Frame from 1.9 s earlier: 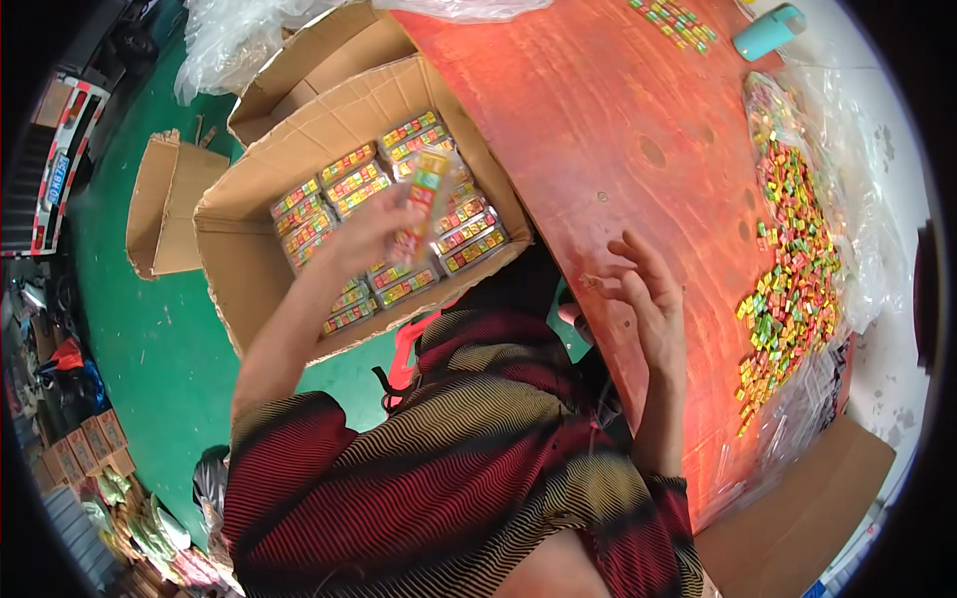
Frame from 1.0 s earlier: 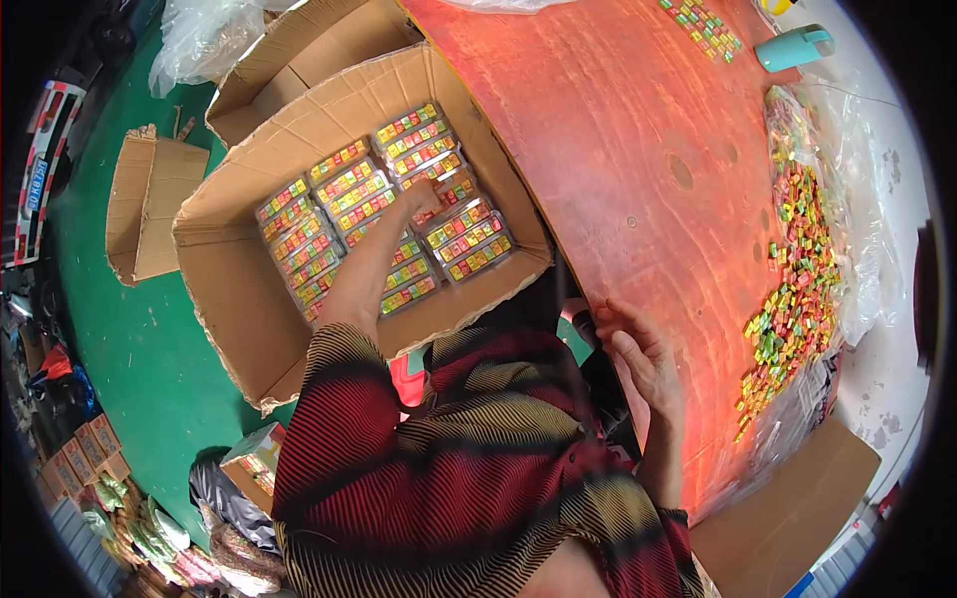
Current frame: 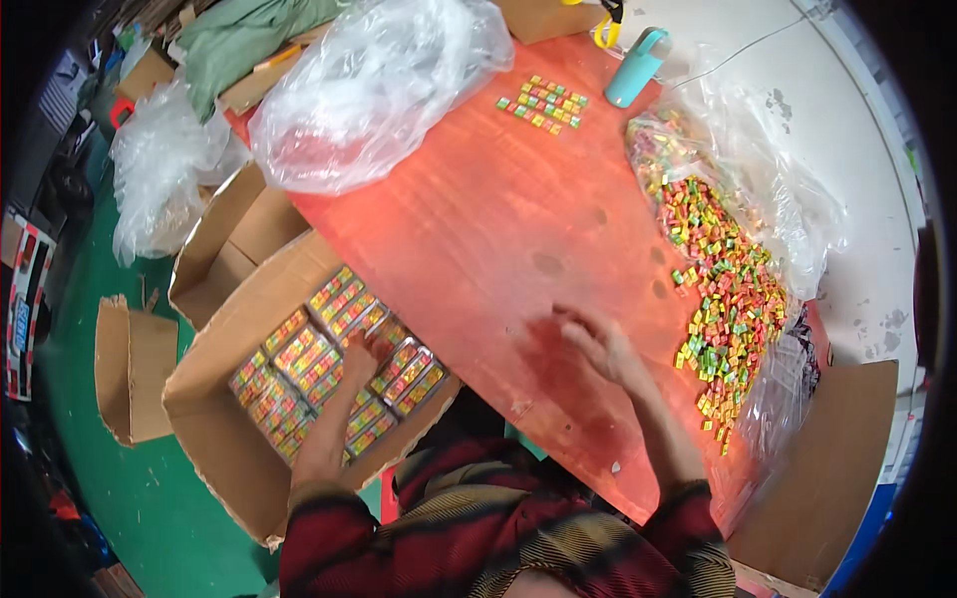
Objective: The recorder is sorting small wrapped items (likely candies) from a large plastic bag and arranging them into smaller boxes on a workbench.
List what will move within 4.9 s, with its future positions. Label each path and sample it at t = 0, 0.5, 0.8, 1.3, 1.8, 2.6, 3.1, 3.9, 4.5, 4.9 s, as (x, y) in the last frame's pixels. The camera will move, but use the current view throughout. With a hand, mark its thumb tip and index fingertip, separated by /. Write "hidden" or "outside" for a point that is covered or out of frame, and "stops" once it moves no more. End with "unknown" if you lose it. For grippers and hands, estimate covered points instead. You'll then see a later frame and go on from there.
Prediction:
clear tray filled with candies: (528, 115) (528, 115) (520, 113) (518, 210) (547, 375) (563, 396) (569, 356) (572, 348) (567, 320) (507, 285)
clear tray filled with candies: (544, 109) (544, 109) (536, 103) (539, 189) (561, 343) (587, 371) (587, 371) (585, 367) (577, 336) (518, 301)
clear tray filled with candies: (550, 100) (550, 100) (544, 93) (545, 172) (571, 317) (581, 330) (581, 330) (581, 330) (566, 336) (501, 299)
clear tray filled with candies: (558, 90) (558, 90) (561, 87) (559, 157) (586, 293) (590, 301) stops
left hand: (378, 345)/(365, 332) (302, 372)/(301, 371) (304, 388)/(308, 388) (348, 323)/(346, 311) (530, 362)/(517, 329) (515, 385)/(516, 355) (530, 343)/(527, 312) (525, 341)/(517, 311) (529, 313)/(517, 275) (462, 256)/(446, 230)
right hand: (565, 330)/(559, 305) (533, 106)/(558, 83) (520, 106)/(543, 85) (517, 193)/(540, 156) (551, 338)/(572, 291) (598, 394)/(605, 379) (594, 358)/(613, 338) (598, 355)/(611, 332) (588, 331)/(604, 312) (531, 321)/(542, 302)

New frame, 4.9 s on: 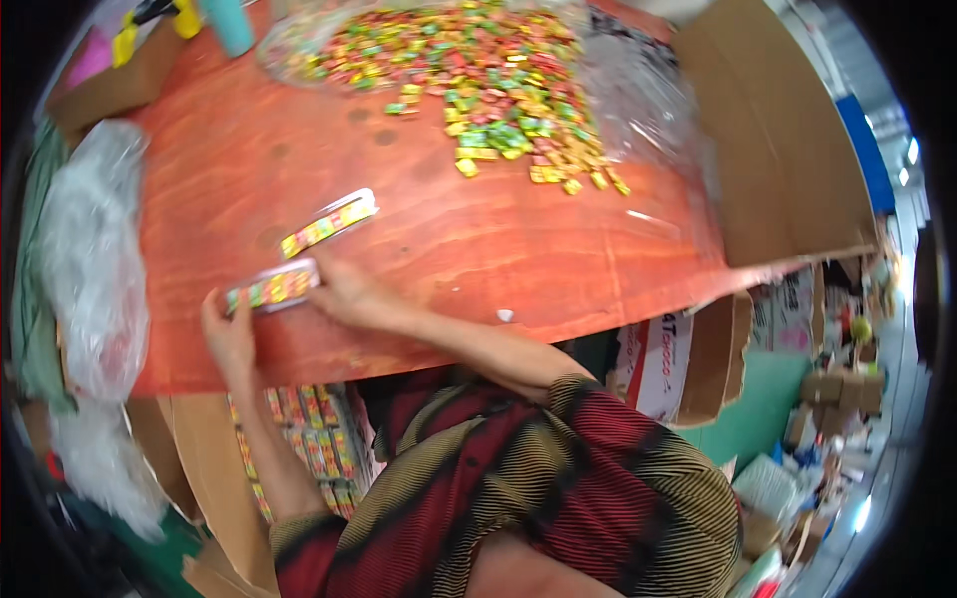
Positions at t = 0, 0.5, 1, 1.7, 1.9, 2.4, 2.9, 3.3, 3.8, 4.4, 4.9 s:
clear tray filled with candies: (272, 287) (249, 285) (262, 295) stops
clear tray filled with candies: (275, 296) (253, 294) hidden hidden hidden hidden hidden hidden hidden hidden hidden
clear tray filled with candies: (277, 302) (252, 300) hidden hidden hidden hidden hidden hidden hidden hidden hidden
clear plastic candy tray: (653, 223) (652, 228) (500, 247) (493, 284) stops
yellow wrapped candy: hidden hidden hidden (463, 184) (469, 195) (476, 208) (446, 211) (447, 214) hidden hidden hidden
green wrapped candy: hidden hidden hidden hidden hidden hidden (456, 148) (465, 207) (469, 205) (464, 209) (444, 209)
left hand: (248, 294)/(226, 288) (214, 290)/(197, 288) (360, 312)/(354, 298) (466, 196)/(468, 179) (469, 204)/(474, 187) (475, 216)/(479, 197) (446, 219)/(449, 204) (464, 232)/(454, 194) (477, 223)/(473, 188) (480, 221)/(476, 191) (458, 223)/(451, 197)
right hand: (318, 286)/(314, 262) (626, 240)/(629, 226) (502, 261)/(504, 252) (503, 206)/(502, 189) (538, 187)/(537, 168) (501, 150)/(498, 145) (461, 181)/(459, 173) (510, 204)/(512, 173) (487, 208)/(484, 191) (477, 124)/(475, 119) (471, 212)/(473, 194)

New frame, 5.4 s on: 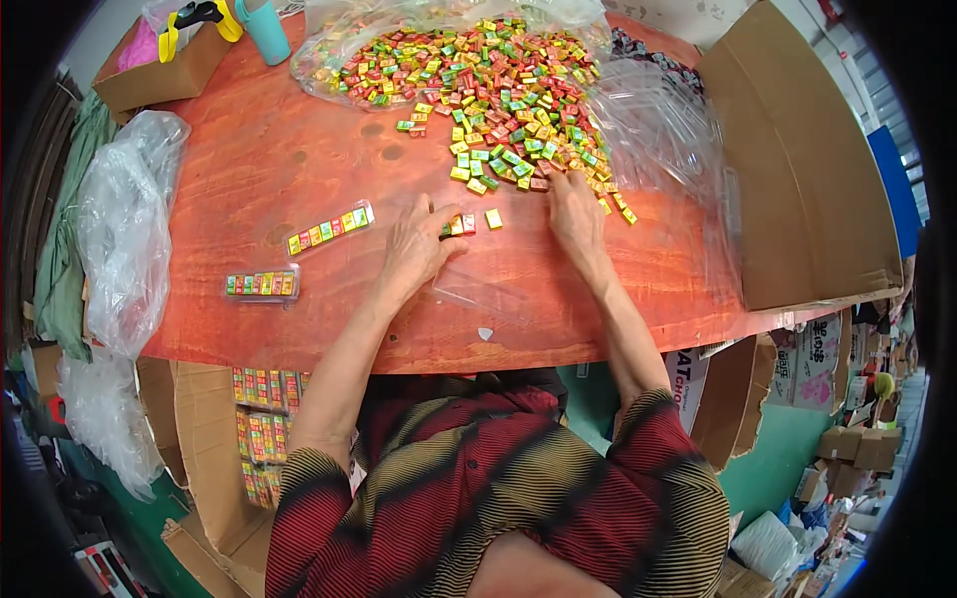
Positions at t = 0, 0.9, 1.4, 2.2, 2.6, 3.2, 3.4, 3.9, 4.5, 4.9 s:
clear plastic candy tray: (480, 299) (480, 299) (480, 299) (480, 299) (480, 299) (480, 299) (474, 301) (477, 290) (475, 299) (472, 318)
green wrapped candy: (446, 230) (460, 225) (460, 225) hidden hidden hidden hidden (461, 268) (452, 283) (446, 307)
red wrapped candy: (470, 223) (470, 223) (470, 223) (470, 223) (489, 227) (481, 274) (475, 300) (465, 300) (464, 310) (450, 333)
orange wrapped candy: hidden (516, 217) (512, 219) (512, 219) (513, 222) (512, 270) (507, 304) (496, 311) (498, 314) (500, 328)
green wrapped candy: hidden hidden hidden (530, 214) hidden hidden hidden (506, 322) (509, 324) (512, 332)
left hand: (462, 247)/(459, 211) (478, 237)/(477, 209) (475, 242)/(472, 202) (485, 241)/(484, 208) (479, 242)/(482, 213) (473, 282)/(476, 261) (463, 315)/(467, 290) (460, 277)/(459, 252) (444, 277)/(438, 255) (432, 296)/(424, 289)
right hand: (552, 196)/(555, 192) (527, 208)/(527, 188) (525, 203)/(522, 179) (535, 223)/(550, 218) (516, 238)/(514, 211) (514, 282)/(515, 260) (512, 322)/(515, 294) (514, 331)/(511, 302) (518, 323)/(516, 307) (524, 319)/(524, 297)

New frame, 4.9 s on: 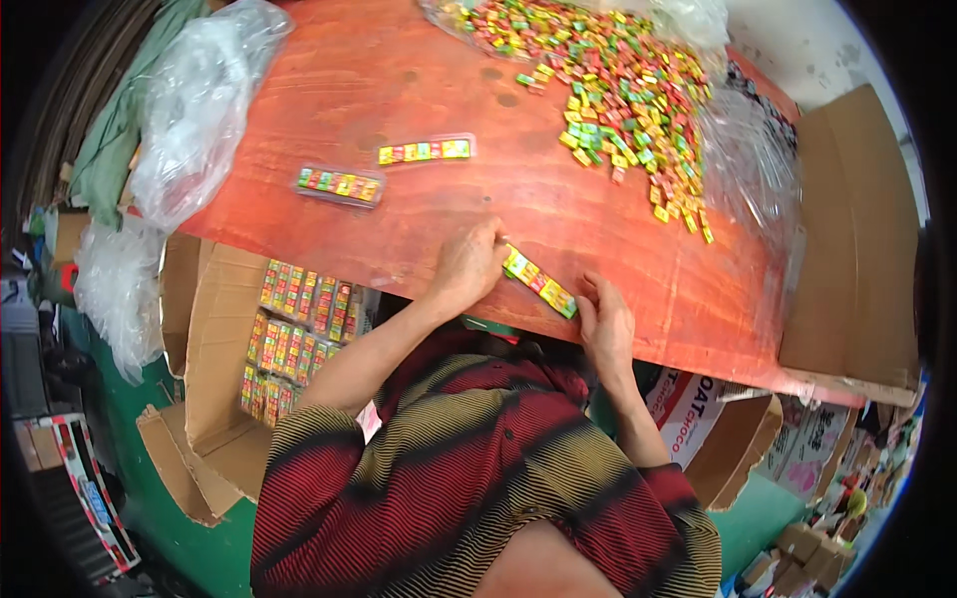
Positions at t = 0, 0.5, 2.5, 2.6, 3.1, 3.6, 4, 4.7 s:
clear tray filled with candies: (338, 184) (338, 184) (338, 184) (338, 184) (351, 185) (370, 204) (405, 294) (429, 381)
clear tray filled with candies: (426, 151) (426, 151) (448, 166) (398, 169) (351, 182) (369, 199) (402, 291) (415, 382)
clear plastic candy tray: (538, 281) (448, 152) (450, 161) (396, 164) (345, 179) (363, 197) (392, 289) (404, 382)
green wrapped candy: (517, 263) (424, 151) hidden hidden hidden hidden hidden hidden
red wrapped candy: (538, 281) (451, 151) hidden hidden hidden hidden hidden hidden
orange wrapped candy: (561, 300) (480, 154) hidden hidden hidden hidden hidden hidden
green wrapped candy: (570, 308) (493, 157) hidden hidden hidden hidden hidden hidden
left hand: (504, 249)/(498, 240) (406, 141)/(398, 140) (460, 156)/(447, 158) (408, 159)/(396, 160) (353, 172)/(338, 187) (389, 167)/(397, 162) (420, 264)/(431, 250) (472, 354)/(462, 322)
right hand: (585, 299)/(590, 279) (500, 140)/(497, 133) (463, 155)/(459, 147) (420, 152)/(414, 143) (365, 160)/(369, 155) (386, 181)/(384, 170) (454, 244)/(455, 211) (441, 300)/(430, 302)

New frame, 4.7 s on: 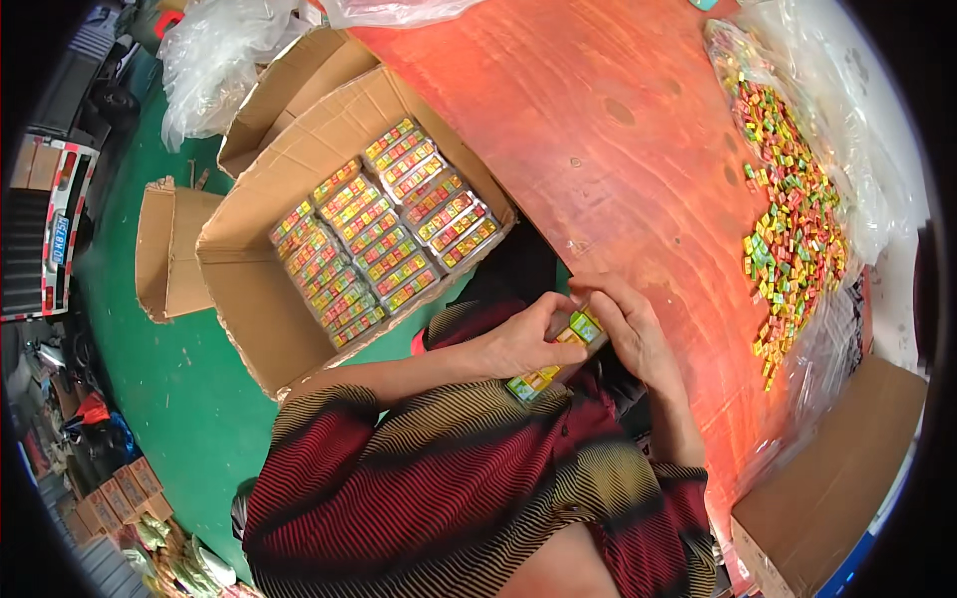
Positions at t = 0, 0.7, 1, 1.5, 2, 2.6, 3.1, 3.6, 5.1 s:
clear tray filled with candies: (556, 360) (472, 252) (387, 189) (431, 189) (435, 193) (437, 193) hidden hidden hidden
clear tray filled with candies: (555, 357) (474, 251) (388, 188) (433, 189) (436, 193) (439, 193) hidden hidden hidden
clear plastic candy tray: (553, 354) (433, 232) (369, 176) (416, 176) (423, 180) (426, 180) (428, 175) (428, 175) hidden
left hand: (587, 354)/(580, 315) (474, 278)/(490, 238) (399, 198)/(401, 185) (437, 207)/(430, 188) (445, 207)/(437, 185) (463, 193)/(443, 171) (418, 164)/(416, 166) (400, 188)/(410, 205) (546, 144)/(522, 116)
right hand: (603, 294)/(582, 285) (608, 236)/(597, 209) (607, 253)/(597, 227) (617, 254)/(607, 240) (616, 255)/(607, 243) unknown

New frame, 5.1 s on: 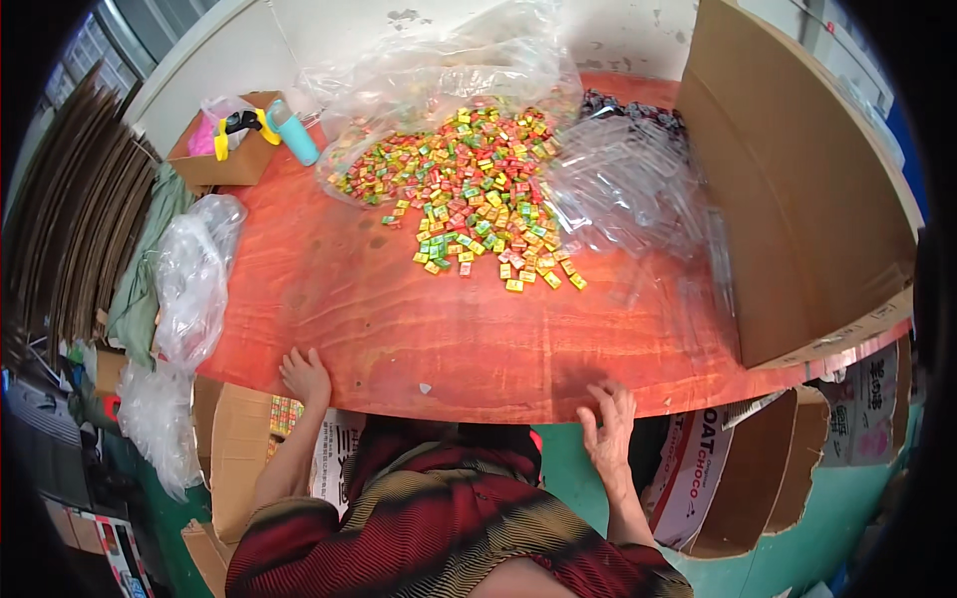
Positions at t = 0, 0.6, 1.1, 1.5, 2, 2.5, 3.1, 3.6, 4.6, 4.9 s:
large clear plastic candy bag: (449, 97) (449, 97) (449, 97) (455, 98) (441, 148) (425, 146) (444, 160) (430, 132) (476, 102) (479, 109)
left hand: (313, 353)/(296, 350) (328, 359)/(304, 356) (334, 259)/(314, 239) (361, 108)/(342, 110) (318, 130)/(323, 129) (308, 119)/(298, 121) (354, 75)/(359, 81) (244, 64)/(255, 60) (373, 134)/(369, 122) (362, 128)/(360, 123)
right hand: (578, 414)/(593, 392) (566, 394)/(577, 363) (569, 100)/(592, 94) (553, 79)/(565, 78) (529, 210)/(510, 195) (514, 98)/(530, 80) (523, 51)/(523, 57) (653, 7)/(634, 13) (541, 97)/(531, 86) (537, 90)/(534, 85)

